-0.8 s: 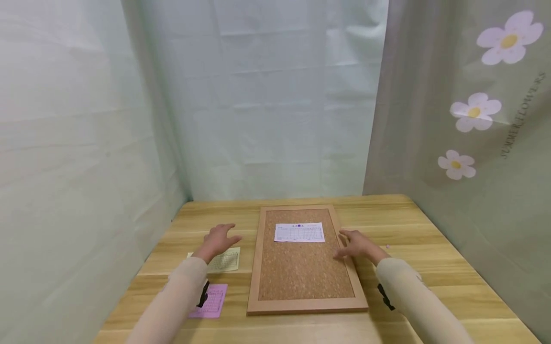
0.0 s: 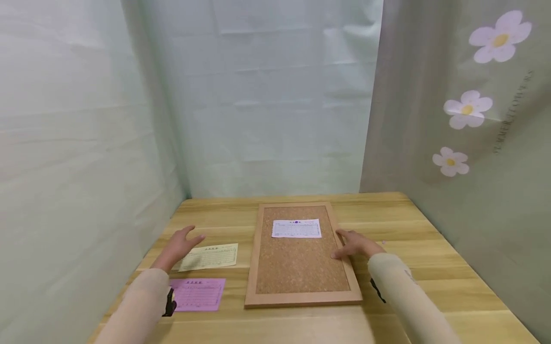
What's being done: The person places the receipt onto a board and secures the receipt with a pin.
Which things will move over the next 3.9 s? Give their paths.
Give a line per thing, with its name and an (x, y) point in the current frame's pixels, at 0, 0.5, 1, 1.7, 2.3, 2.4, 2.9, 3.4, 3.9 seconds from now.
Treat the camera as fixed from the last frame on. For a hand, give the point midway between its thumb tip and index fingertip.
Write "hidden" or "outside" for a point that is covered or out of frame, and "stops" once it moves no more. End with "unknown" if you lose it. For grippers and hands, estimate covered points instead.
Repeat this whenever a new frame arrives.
left hand: (188, 232) (168, 244) (167, 252) (174, 253) (176, 252) (176, 252) (178, 252) (179, 255) (177, 258)

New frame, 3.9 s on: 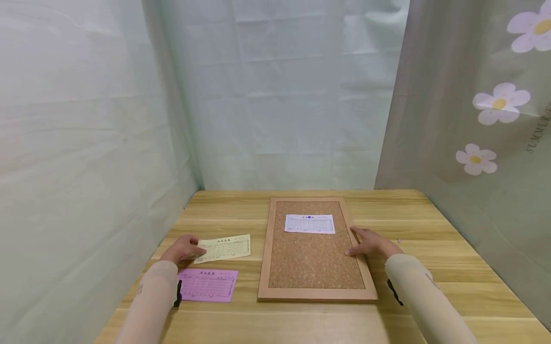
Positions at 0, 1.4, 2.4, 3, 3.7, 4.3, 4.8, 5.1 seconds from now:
yellow receipt: (222, 248) (225, 231) (246, 219) (261, 217) (278, 218) (286, 222) (296, 226) (300, 231)
left hand: (191, 249) (193, 221) (212, 211) (227, 210) (244, 210) (253, 213) (261, 218) (267, 221)

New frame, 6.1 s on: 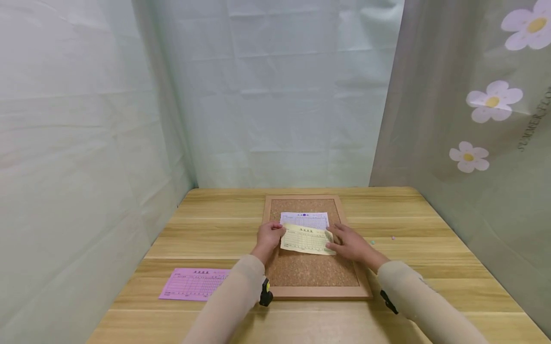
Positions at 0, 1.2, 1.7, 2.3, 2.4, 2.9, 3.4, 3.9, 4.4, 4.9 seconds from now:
left hand: (275, 230) (271, 229) (268, 230) (271, 237) (271, 238) stops

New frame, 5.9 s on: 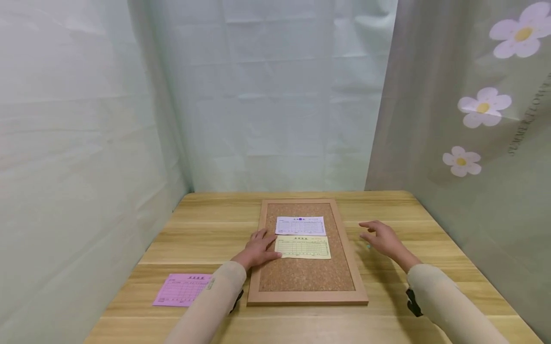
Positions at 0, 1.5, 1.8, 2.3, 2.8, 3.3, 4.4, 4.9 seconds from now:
teal push pin: (368, 247) (368, 247) (369, 247) (368, 246) (367, 247) (368, 247) (363, 238) (357, 233)
right hand: (352, 230) (363, 246) (362, 247) (359, 247) (359, 247) (358, 247) (356, 239) (350, 235)

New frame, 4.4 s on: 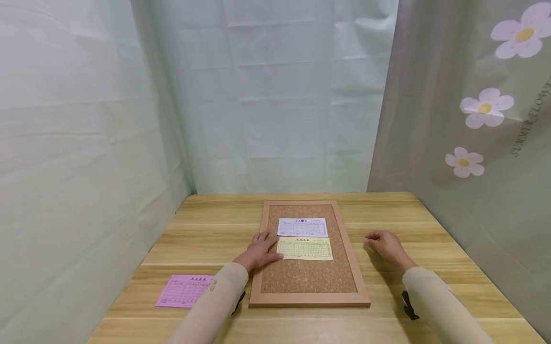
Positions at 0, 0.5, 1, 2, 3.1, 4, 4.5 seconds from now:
teal push pin: (365, 239) (359, 234) (350, 231) (333, 228) (317, 227) (308, 229) (304, 231)
right hand: (358, 241) (352, 236) (341, 234) (325, 230) (308, 228) (300, 231) (296, 233)

